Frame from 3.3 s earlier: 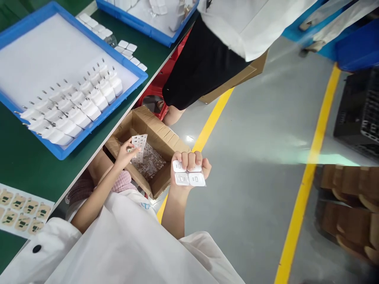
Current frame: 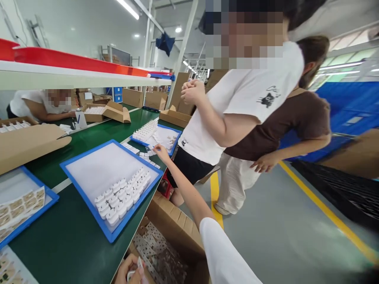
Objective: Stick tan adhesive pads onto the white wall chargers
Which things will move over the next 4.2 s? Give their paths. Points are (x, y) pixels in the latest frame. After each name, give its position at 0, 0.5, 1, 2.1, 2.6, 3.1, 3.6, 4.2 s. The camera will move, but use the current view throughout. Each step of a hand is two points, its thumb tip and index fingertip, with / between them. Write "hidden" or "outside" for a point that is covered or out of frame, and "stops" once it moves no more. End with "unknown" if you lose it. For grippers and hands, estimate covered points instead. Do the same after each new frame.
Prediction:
right hand: (150, 147)/(152, 144) (146, 147)/(148, 144) (139, 280)/(137, 276) unknown

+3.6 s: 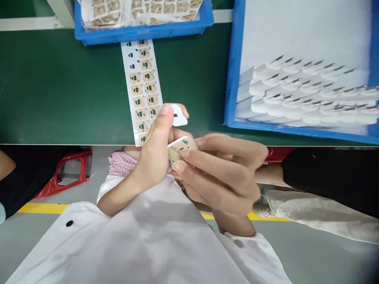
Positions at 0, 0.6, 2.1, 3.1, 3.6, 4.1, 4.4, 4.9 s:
white wall charger: (181, 153) (176, 148) (180, 159) (198, 156) (204, 161) (197, 164) (174, 160) (172, 155)
white charger faceplate: (176, 115) (167, 112) (172, 120) (189, 120) (205, 137) (206, 162) (239, 152) (218, 160)
tan adhesive pad liner: (182, 150) (177, 145) (182, 156) (230, 138) hidden hidden hidden hidden
left hand: (155, 88)/(183, 117) (158, 89)/(173, 116) (153, 95)/(179, 120) (187, 112)/(192, 125) (207, 155)/(206, 127) (205, 167)/(205, 147) (184, 194)/(198, 133) (177, 175)/(180, 142)
right hand: (169, 161)/(161, 171) (169, 159)/(172, 163) (198, 150)/(200, 169) (239, 144)/(239, 150) (214, 157)/(212, 168) (206, 165)/(200, 136) (244, 164)/(235, 137) (216, 171)/(229, 157)

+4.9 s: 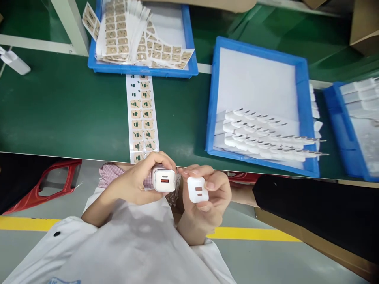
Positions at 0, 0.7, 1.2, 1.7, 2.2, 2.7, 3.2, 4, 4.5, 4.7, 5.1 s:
white wall charger: (163, 180) (154, 161) (158, 169) (159, 176) (156, 179) (156, 181) (157, 180) (160, 179) stops
white charger faceplate: (198, 189) (192, 171) (179, 179) (174, 187) (168, 187) (166, 186) (164, 182) (167, 181) stops
left hand: (167, 196)/(170, 171) (163, 181)/(160, 143) (169, 183)/(164, 158) (166, 199)/(177, 166) (157, 200)/(172, 170) (156, 198)/(171, 170) (157, 195)/(172, 168) (160, 195)/(176, 166) (160, 195)/(176, 167) (161, 198)/(177, 166) (162, 195)/(177, 167)
right hand: (196, 198)/(205, 188) (191, 181)/(196, 171) (174, 188)/(183, 184) (154, 194)/(168, 189) (159, 193)/(166, 198) (156, 193)/(162, 197) (164, 190)/(169, 180) (168, 189)/(170, 181) (167, 188)/(169, 181) stops

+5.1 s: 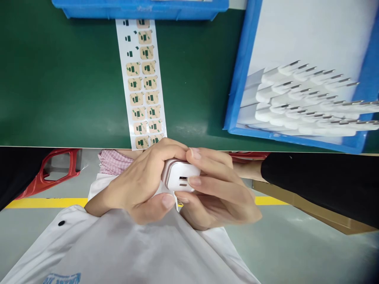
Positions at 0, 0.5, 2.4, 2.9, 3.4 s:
white wall charger: (174, 175) (174, 173) (177, 166) (180, 164) (191, 176)
white charger faceplate: (184, 177) (183, 175) (177, 167) (182, 165) (201, 165)
left hand: (177, 200)/(199, 159) (181, 195)/(196, 158) (174, 166)/(190, 148) (172, 170)/(194, 137) (186, 202)/(191, 161)
right hand: (183, 184)/(183, 181) (185, 185)/(184, 177) (210, 168)/(196, 151) (175, 180)/(177, 148) (220, 184)/(192, 161)

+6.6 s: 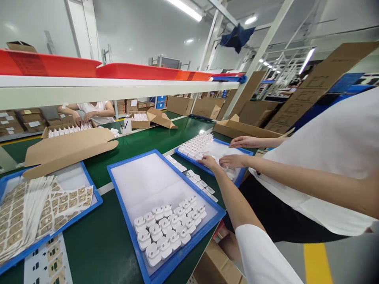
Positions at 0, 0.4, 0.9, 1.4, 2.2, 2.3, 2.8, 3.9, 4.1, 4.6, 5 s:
right hand: (196, 156)/(199, 154) (195, 155)/(198, 154) (191, 156)/(193, 153) (211, 170)/(210, 169) outside outside outside outside/(60, 281) outside outside unknown

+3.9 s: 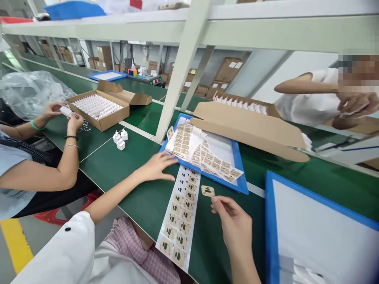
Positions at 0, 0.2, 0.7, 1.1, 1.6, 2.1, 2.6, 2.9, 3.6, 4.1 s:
tan adhesive pad: (208, 191) (209, 192) (213, 195) outside (218, 279) (218, 281) outside (205, 283) (194, 273) (193, 270)
white wall charger: (121, 145) (123, 146) (130, 148) (180, 239) (178, 249) (188, 260) (197, 268) (191, 263) (188, 257) (187, 255)
left hand: (169, 176)/(174, 159) (135, 150)/(136, 142) (140, 149)/(138, 143) (190, 262)/(190, 230) outside/(184, 246) outside/(200, 255) (194, 279)/(212, 261) (187, 273)/(207, 264) (187, 275)/(205, 263) (187, 270)/(204, 260)
right hand: (211, 194)/(211, 199) (213, 199)/(213, 201) (221, 201)/(218, 203) outside outside outside outside outside (201, 279)/outside (200, 277)/outside

